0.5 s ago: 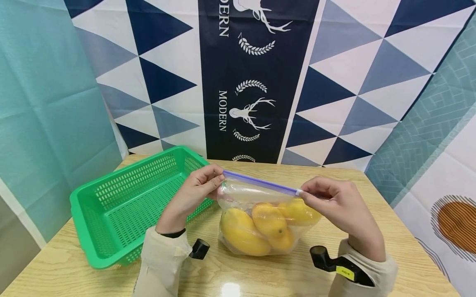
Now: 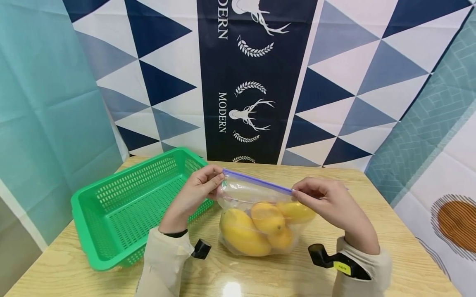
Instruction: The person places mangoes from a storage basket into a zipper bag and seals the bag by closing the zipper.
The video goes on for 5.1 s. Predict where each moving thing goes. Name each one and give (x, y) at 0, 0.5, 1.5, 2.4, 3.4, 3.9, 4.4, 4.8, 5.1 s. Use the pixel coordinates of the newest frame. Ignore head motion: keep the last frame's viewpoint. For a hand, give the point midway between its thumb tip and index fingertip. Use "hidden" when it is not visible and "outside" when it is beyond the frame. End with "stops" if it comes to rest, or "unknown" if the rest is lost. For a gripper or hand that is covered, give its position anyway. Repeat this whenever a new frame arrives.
right hand: (300, 194) (298, 183) (304, 177) (314, 175) (327, 172) (334, 173) (337, 173) stops

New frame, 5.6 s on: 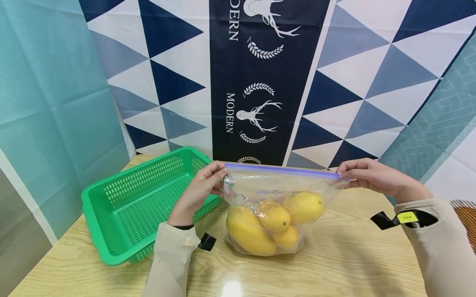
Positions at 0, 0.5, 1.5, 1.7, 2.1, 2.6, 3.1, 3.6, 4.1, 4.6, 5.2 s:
clear zipper bag of mangoes: (276, 209) (276, 209) (278, 210) (279, 211) (283, 222) (280, 217) (279, 217) (277, 219) stops
left hand: (236, 174) (244, 185) (245, 177) (243, 178) (250, 176) (246, 172) (245, 172) (247, 173) (248, 174) (242, 171) (242, 169)
right hand: (348, 178) (341, 194) (348, 191) (351, 193) (353, 192) (340, 183) (336, 181) (330, 183) (327, 185) stops

